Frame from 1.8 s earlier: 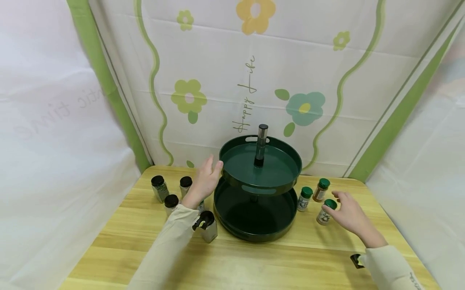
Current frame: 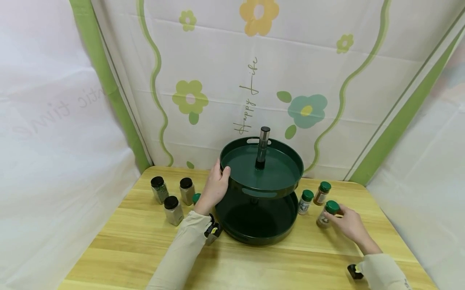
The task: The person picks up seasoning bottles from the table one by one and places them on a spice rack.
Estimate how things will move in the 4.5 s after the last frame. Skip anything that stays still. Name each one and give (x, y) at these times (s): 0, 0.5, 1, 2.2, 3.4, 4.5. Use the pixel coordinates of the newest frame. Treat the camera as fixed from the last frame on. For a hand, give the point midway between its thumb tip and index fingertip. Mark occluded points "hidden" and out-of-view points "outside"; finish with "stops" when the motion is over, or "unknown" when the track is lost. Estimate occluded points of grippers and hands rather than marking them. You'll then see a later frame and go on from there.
green-capped spice bottle with dark-patterned white label: (328, 213) (329, 204) (330, 192) (320, 162) (296, 159) (296, 165)
right hand: (329, 214) (329, 204) (331, 191) (321, 161) (297, 158) (296, 163)

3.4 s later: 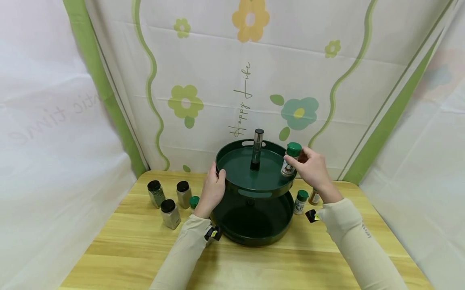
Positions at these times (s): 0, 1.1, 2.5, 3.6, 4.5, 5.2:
right hand: (290, 159) (290, 164) (309, 171) (307, 195) (304, 199) (302, 199)

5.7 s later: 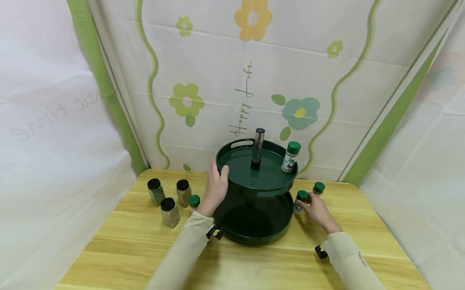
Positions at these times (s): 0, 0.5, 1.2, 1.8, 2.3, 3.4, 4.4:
green-capped spice bottle with blue and white label: (300, 202) (300, 202) (300, 202) (300, 202) (301, 197) (309, 179) (311, 160)
right hand: (302, 201) (302, 201) (302, 202) (302, 203) (302, 198) (312, 176) (314, 156)

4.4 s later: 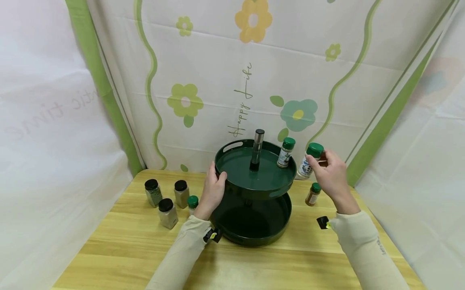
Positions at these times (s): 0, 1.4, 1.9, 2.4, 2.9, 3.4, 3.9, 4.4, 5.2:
green-capped spice bottle with blue and white label: (310, 160) (291, 164) (290, 166) (292, 166) (291, 160) stops
right hand: (312, 156) (291, 160) (290, 162) (292, 162) (312, 164) (324, 174) (329, 181) (327, 187) (322, 189)

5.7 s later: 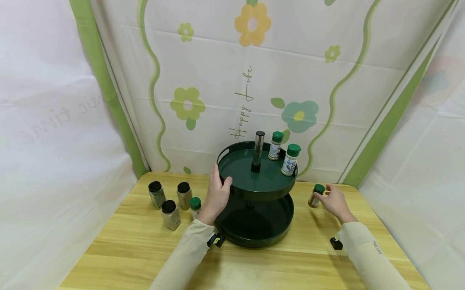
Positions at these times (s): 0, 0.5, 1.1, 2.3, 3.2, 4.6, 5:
green-capped bottle of red-brown spice: (316, 196) (316, 195) (315, 195) (314, 195) (312, 194) (311, 179) (312, 174)
right hand: (323, 190) (321, 190) (320, 190) (318, 195) (315, 192) (313, 177) (316, 173)

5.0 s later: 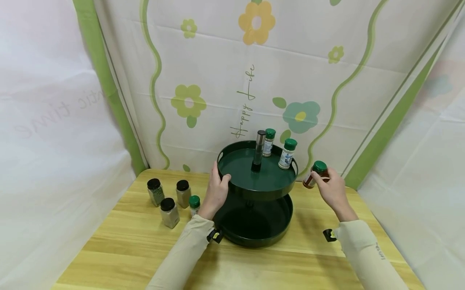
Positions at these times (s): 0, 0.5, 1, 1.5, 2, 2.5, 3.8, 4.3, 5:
green-capped bottle of red-brown spice: (315, 174) (318, 168) (318, 162) (317, 160) (312, 163) (310, 164) (305, 163) (299, 161) (292, 161)
right hand: (317, 173) (320, 166) (321, 160) (319, 157) (314, 159) (311, 160) (307, 161) (301, 158) (292, 158)

